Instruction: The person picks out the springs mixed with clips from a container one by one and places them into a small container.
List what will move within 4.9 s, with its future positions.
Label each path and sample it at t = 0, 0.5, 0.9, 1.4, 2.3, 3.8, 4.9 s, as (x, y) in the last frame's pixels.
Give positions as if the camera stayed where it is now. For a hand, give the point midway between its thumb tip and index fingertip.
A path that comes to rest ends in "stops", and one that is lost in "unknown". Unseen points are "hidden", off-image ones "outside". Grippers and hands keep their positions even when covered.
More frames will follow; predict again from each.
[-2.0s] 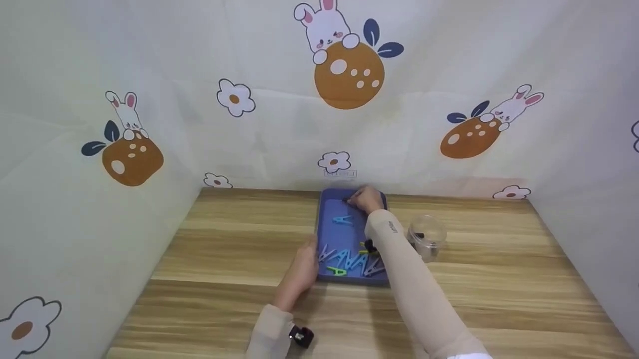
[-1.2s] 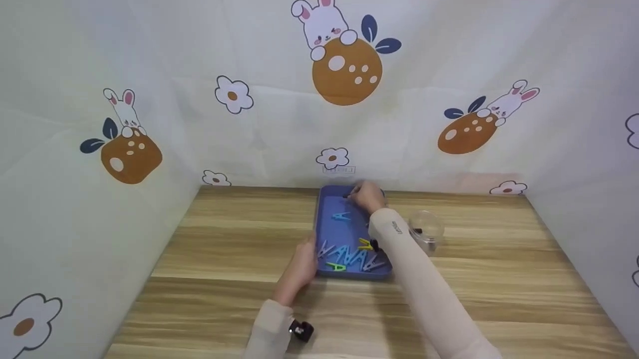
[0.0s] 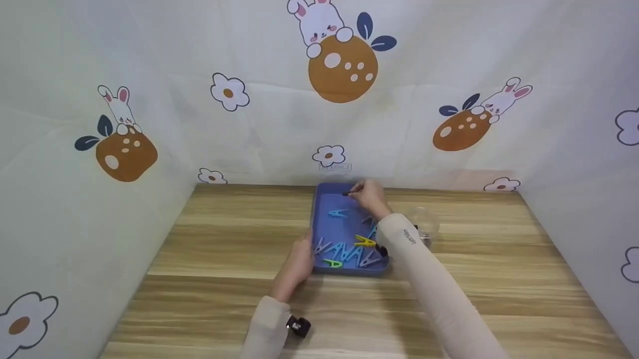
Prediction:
small dark metal spring: (345, 194) (346, 195) (346, 197) (349, 200) (361, 207) (386, 214) (405, 214)
small reddish tweezers: (354, 191) (356, 194) (357, 196) (360, 199) (373, 207) (399, 214) (418, 215)
right hand: (348, 198) (348, 199) (349, 201) (352, 204) (364, 211) (390, 218) (408, 219)

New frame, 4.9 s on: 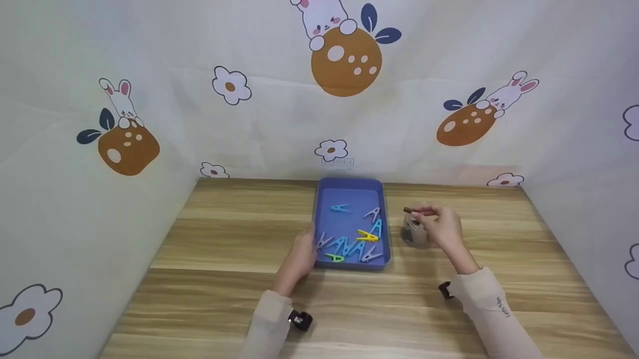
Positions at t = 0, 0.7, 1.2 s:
small dark metal spring: (407, 209) (418, 213) (421, 216)
small reddish tweezers: (420, 210) (431, 215) (434, 217)
right hand: (411, 215) (422, 219) (427, 221)

